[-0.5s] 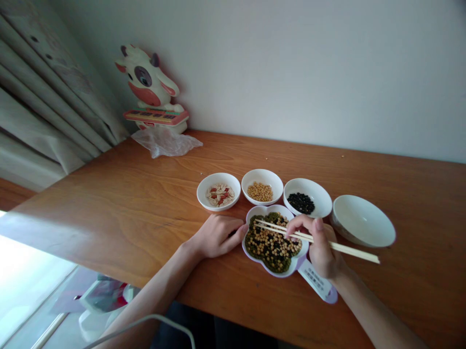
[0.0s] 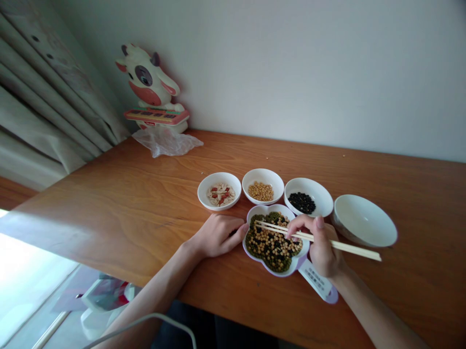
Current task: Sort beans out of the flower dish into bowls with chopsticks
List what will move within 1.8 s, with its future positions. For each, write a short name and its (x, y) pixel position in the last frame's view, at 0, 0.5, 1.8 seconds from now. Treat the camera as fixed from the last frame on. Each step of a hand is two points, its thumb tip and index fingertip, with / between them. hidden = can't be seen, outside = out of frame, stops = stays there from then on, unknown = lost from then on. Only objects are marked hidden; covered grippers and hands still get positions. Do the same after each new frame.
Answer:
right hand: (317, 219)/(289, 239) (317, 220)/(290, 240) (326, 223)/(295, 242)

